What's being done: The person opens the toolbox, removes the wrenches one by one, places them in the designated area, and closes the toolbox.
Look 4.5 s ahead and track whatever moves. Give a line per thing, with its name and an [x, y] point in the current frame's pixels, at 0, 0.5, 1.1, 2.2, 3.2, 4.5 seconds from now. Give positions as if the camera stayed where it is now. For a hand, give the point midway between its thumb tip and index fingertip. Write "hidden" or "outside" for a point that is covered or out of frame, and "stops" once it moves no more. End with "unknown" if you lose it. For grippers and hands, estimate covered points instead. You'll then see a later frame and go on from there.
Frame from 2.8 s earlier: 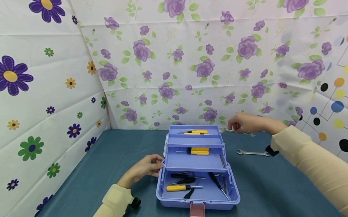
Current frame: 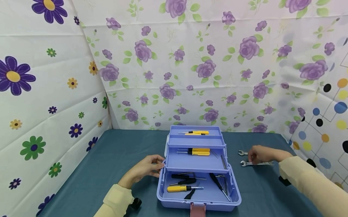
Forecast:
right hand: [247, 162] [247, 161] [248, 161] [248, 160] [247, 160] [239, 148]

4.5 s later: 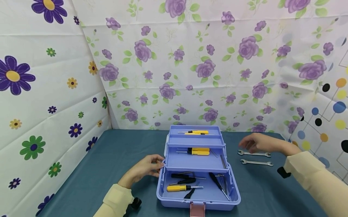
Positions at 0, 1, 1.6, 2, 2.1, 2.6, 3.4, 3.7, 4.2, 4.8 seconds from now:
left hand: [164, 161] [164, 161] [164, 161] [164, 160] [163, 159] [159, 152] [159, 142] [158, 139] [160, 138] [162, 136]
right hand: [239, 148] [230, 144] [228, 140] [227, 139] [227, 139] [226, 141] [224, 142] [224, 141] stops

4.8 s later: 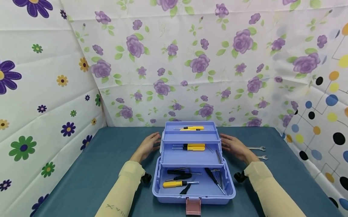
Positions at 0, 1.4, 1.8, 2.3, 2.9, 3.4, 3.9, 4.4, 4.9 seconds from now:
left hand: [157, 133] [162, 136] [162, 133] [160, 129] [159, 126] [159, 125] [158, 126] stops
right hand: [217, 136] [214, 136] [214, 132] [216, 129] [217, 127] [218, 126] [219, 126] [220, 127] [222, 128]

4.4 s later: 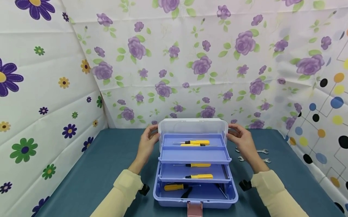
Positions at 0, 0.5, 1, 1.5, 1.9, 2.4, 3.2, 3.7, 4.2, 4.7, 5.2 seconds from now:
purple toolbox with white lid: [195, 164] [195, 164] [195, 164] [195, 165] [195, 165] [195, 166] [195, 167] [196, 168] [196, 171] [196, 172] [195, 175]
left hand: [158, 129] [157, 130] [157, 131] [157, 128] [165, 127] [170, 132] [171, 136] [170, 140] [171, 146] stops
right hand: [223, 129] [224, 131] [225, 131] [225, 132] [226, 133] [226, 135] [221, 133] [217, 139] [219, 147] [219, 151] [220, 157]

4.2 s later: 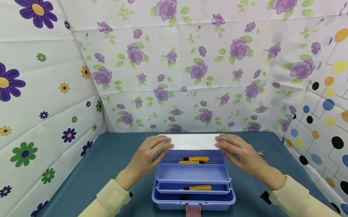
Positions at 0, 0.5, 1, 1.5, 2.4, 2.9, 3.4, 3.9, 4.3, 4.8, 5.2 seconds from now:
purple toolbox with white lid: [194, 172] [193, 174] [193, 176] [193, 177] [192, 179] [193, 180] stops
left hand: [169, 148] [171, 148] [170, 149] [170, 154] [171, 167] [171, 177] [172, 186] [172, 190] stops
right hand: [216, 148] [216, 153] [217, 158] [218, 163] [215, 166] [215, 179] [215, 188] [213, 193] stops

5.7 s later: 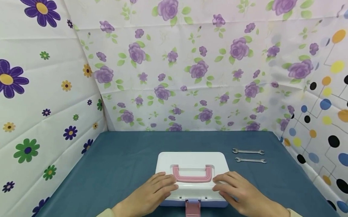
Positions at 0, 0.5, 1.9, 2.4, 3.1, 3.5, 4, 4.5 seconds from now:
right hand: [212, 189] [210, 193] outside outside outside [187, 207] stops

